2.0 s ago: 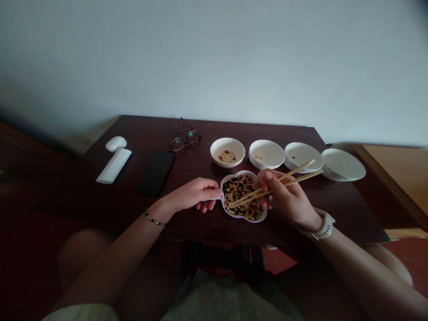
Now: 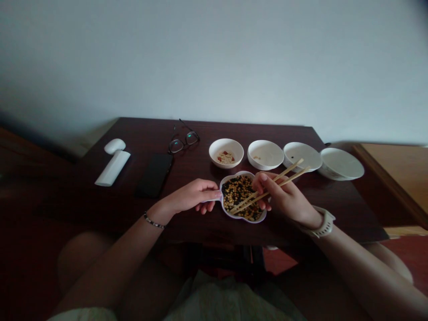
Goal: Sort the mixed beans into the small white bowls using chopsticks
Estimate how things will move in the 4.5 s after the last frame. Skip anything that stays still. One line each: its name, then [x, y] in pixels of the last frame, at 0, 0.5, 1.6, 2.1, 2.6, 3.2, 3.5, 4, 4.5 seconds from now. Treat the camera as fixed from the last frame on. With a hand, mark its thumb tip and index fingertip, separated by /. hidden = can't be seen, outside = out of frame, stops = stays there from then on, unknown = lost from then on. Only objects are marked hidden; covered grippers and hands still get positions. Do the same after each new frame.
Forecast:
pair of wooden chopsticks: [269, 189] [271, 187] [278, 179] [271, 185] [272, 186] [278, 183] [293, 157] [284, 178] [274, 186]
right hand: [260, 174]/[260, 194] [262, 174]/[263, 193] [270, 165]/[267, 182] [262, 173]/[261, 191] [262, 173]/[261, 191] [270, 168]/[268, 187] [295, 139]/[285, 157] [276, 163]/[272, 183] [263, 173]/[262, 190]

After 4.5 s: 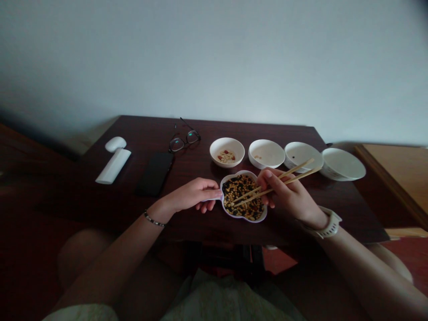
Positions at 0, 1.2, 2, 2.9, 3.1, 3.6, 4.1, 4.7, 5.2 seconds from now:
pair of wooden chopsticks: [274, 185] [284, 164] [277, 187] [281, 186] [283, 185] [281, 172] [291, 158] [288, 183] [288, 182]
right hand: [264, 172]/[263, 190] [285, 148]/[276, 164] [262, 176]/[264, 196] [267, 173]/[269, 192] [267, 172]/[268, 193] [280, 153]/[282, 172] [291, 142]/[286, 158] [274, 173]/[275, 192] [278, 170]/[277, 191]

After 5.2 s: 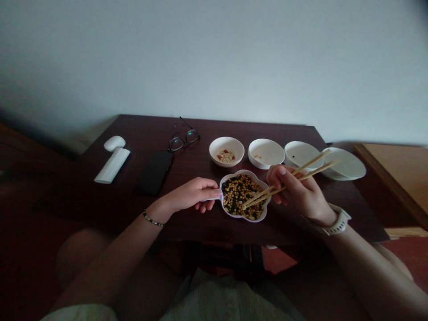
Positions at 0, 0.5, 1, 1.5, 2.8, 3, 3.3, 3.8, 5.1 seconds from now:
pair of wooden chopsticks: [288, 182] [299, 155] [297, 164] [281, 180] [297, 155] [305, 163] [291, 179] [295, 178] [302, 163]
right hand: [278, 169]/[277, 191] [302, 135]/[291, 155] [295, 145]/[286, 165] [269, 166]/[269, 186] [300, 138]/[289, 155] [306, 141]/[297, 163] [279, 166]/[277, 187] [282, 163]/[281, 186] [301, 143]/[292, 163]

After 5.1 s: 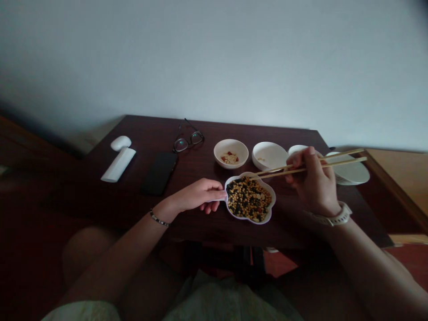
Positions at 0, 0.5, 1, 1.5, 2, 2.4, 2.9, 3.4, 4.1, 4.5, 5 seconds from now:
pair of wooden chopsticks: [308, 167] [309, 173] [306, 175] [324, 168] [311, 163] [317, 175] [313, 176] [307, 166] [312, 165] [301, 177] [306, 175]
right hand: [307, 147]/[297, 166] [294, 161]/[291, 182] [295, 161]/[289, 181] [329, 148]/[314, 170] [315, 145]/[300, 163] [301, 165]/[295, 186] [303, 160]/[297, 183] [313, 144]/[304, 165] [311, 146]/[302, 166] [291, 163]/[287, 182] [299, 158]/[293, 178]

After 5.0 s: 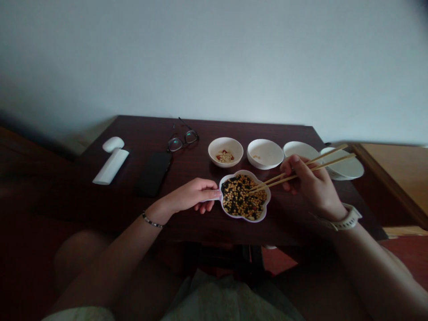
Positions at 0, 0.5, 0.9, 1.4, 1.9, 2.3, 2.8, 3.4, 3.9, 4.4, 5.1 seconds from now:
pair of wooden chopsticks: [300, 172] [303, 170] [285, 148] [300, 171] [295, 177] [293, 177] [289, 179] [287, 179] [286, 179] [292, 163] [288, 155]
left hand: [225, 194]/[215, 202] [225, 194]/[215, 202] [224, 194]/[215, 202] [224, 194]/[215, 202] [225, 194]/[215, 202] [224, 194]/[215, 202] [225, 194]/[216, 202] [225, 194]/[215, 202] [224, 194]/[215, 202] [179, 175]/[181, 175] [164, 171]/[163, 168]
right hand: [292, 155]/[287, 175] [296, 152]/[292, 171] [289, 129]/[281, 147] [294, 152]/[293, 172] [282, 161]/[281, 182] [279, 161]/[280, 182] [278, 162]/[279, 183] [275, 164]/[276, 183] [277, 161]/[278, 181] [294, 141]/[292, 160] [286, 138]/[279, 153]

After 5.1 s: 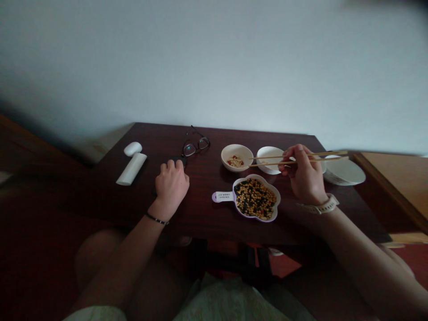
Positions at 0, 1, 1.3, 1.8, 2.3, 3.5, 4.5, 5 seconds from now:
pair of wooden chopsticks: [298, 160] [297, 187] [296, 187] [301, 182] [295, 186] [304, 178] [294, 188] [293, 188]
left hand: [183, 173]/[181, 170] [228, 182]/[225, 189] [228, 182]/[225, 190] [234, 195]/[229, 194] stops
right hand: [296, 144]/[289, 158] [287, 174]/[287, 193] [287, 173]/[287, 192] [294, 167]/[291, 184] [288, 171]/[286, 189] [300, 162]/[296, 179] [287, 172]/[288, 190] [286, 173]/[286, 190]

